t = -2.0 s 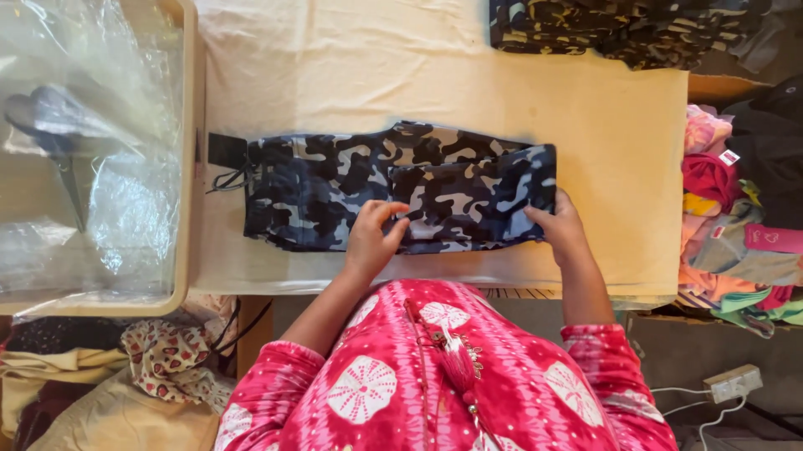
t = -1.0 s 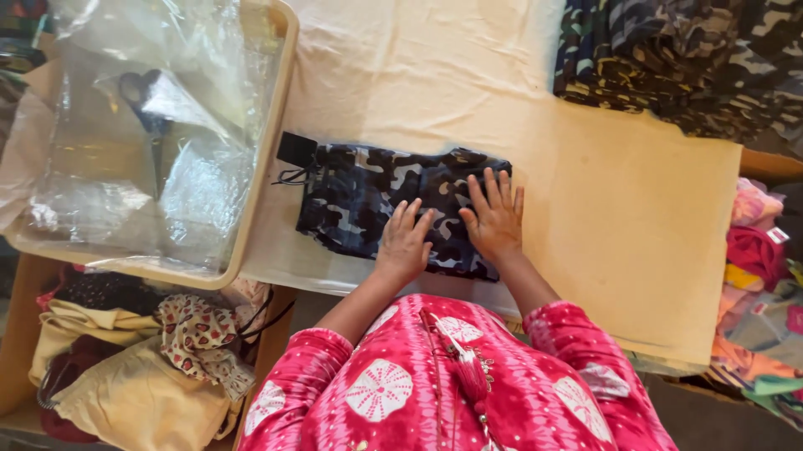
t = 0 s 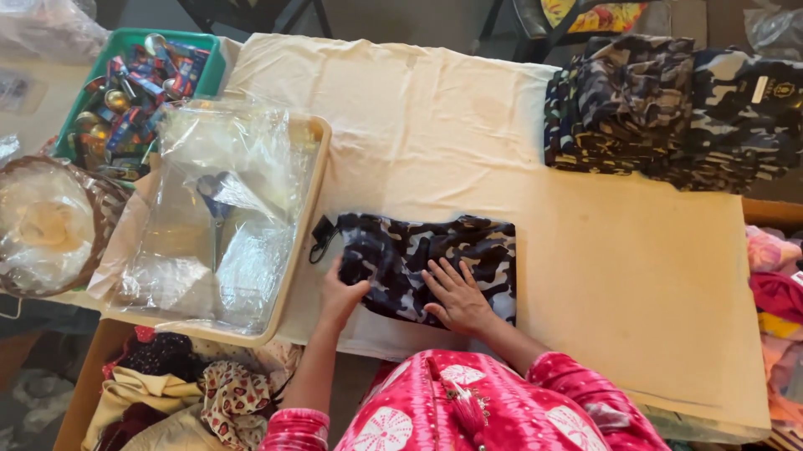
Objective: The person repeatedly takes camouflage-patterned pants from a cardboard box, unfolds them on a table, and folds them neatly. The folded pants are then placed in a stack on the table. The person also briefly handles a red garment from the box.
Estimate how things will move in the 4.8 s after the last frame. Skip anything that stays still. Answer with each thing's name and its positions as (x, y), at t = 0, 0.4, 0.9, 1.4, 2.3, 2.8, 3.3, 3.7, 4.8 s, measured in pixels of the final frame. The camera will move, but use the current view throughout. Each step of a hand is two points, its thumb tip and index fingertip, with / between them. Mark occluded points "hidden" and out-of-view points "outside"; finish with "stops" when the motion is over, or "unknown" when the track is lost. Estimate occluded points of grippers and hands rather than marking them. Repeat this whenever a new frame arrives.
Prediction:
blue-grey camouflage pants: (427, 268) (474, 271) (476, 276) (480, 275) (467, 269) (461, 269) (467, 270) (470, 273) (473, 273)
left hand: (367, 281)/(352, 252) (489, 323)/(494, 283) (442, 311)/(420, 281) (446, 315)/(421, 288) (515, 305)/(509, 257) (471, 281)/(467, 248) (482, 289)/(474, 250) (483, 303)/(478, 281) (447, 314)/(422, 291)
right hand: (427, 303)/(427, 268) (533, 254)/(501, 257) (525, 259)/(530, 253) (533, 240)/(567, 228) (548, 261)/(555, 251) (512, 249)/(532, 229) (504, 227)/(490, 236) (509, 253)/(515, 250) (504, 278)/(514, 274)

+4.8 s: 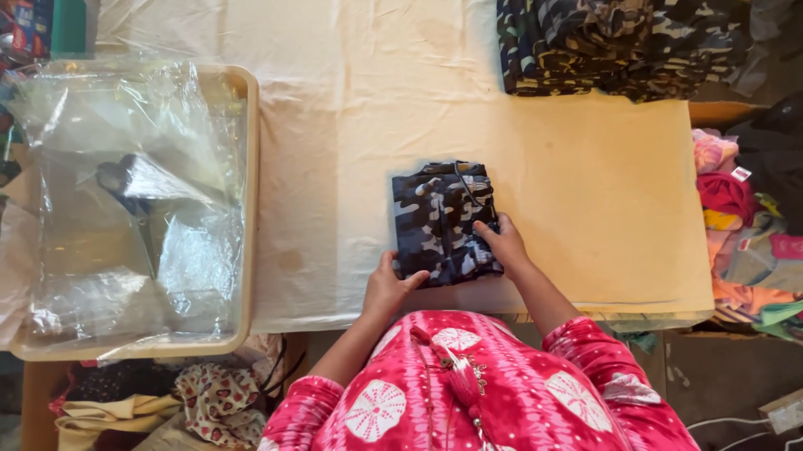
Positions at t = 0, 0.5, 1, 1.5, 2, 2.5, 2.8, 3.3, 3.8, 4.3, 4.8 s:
blue-grey camouflage pants: (444, 224) (584, 213) outside outside outside outside outside outside hidden hidden hidden
white and red leopard-print garment: (220, 401) (220, 401) (220, 401) (220, 401) (220, 401) (220, 401) (220, 401) (220, 401) (220, 401) (220, 401) (237, 395)
left hand: (426, 274)/(394, 254) (421, 287)/(406, 275) (465, 314)/(448, 306) (473, 337)/(452, 332) (476, 329)/(457, 323) (473, 337)/(455, 332) (473, 338)/(455, 333) (468, 343)/(450, 337) (458, 309)/(446, 304) (351, 318)/(348, 316) (274, 353)/(233, 369)
right hand: (476, 223)/(483, 216) (612, 200)/(606, 182) outside outside (681, 20)/outside (685, 29)/outside (742, 13)/outside outside/(726, 7) (702, 113)/(686, 106) (507, 210)/(509, 187) (491, 216)/(498, 190)

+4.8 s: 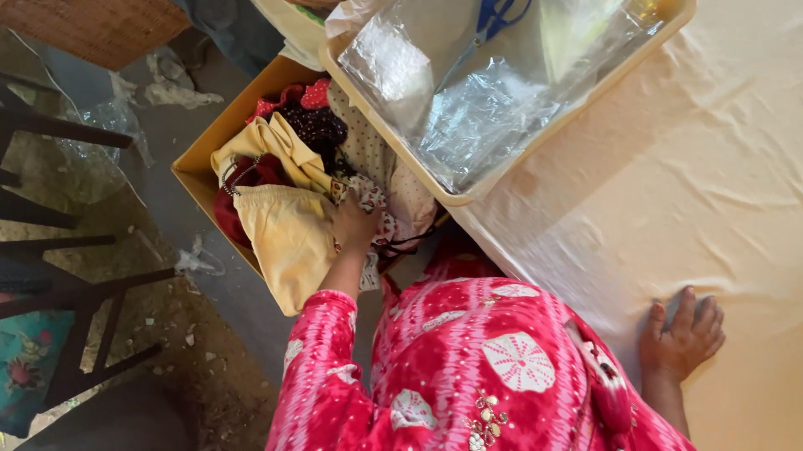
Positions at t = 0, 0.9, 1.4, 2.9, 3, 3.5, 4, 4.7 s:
pale yellow elastic-waist garment: (286, 241) (284, 238) (311, 212) (291, 249) stops
white and red leopard-print garment: (365, 210) (313, 227) stops
maroon garment with drawstring: (245, 182) (248, 182) (335, 153) (266, 224) stops
cream dotted garment: (361, 135) (361, 135) (361, 135) (254, 164) (249, 170) (268, 151) stops
navy polka-dot garment: (314, 128) (314, 128) (314, 128) (198, 182) (195, 191) (216, 176) (216, 176) hidden
light pink garment with black drawstring: (412, 203) (412, 203) (412, 203) (412, 203) (412, 203) (412, 203) (329, 182) (206, 152)
left hand: (383, 209)/(348, 189) (291, 197)/(235, 226) (403, 153)/(381, 137) (252, 228)/(241, 218) (249, 235)/(235, 228) (389, 212)/(372, 197) (286, 173)/(284, 176) (98, 200)/(109, 173)
right hand: (654, 304)/(686, 292) (660, 297)/(694, 280) (672, 286)/(701, 273) (668, 278)/(698, 265) (671, 277)/(700, 264) (678, 278)/(710, 265) (672, 282)/(706, 269) (678, 309)/(712, 300)

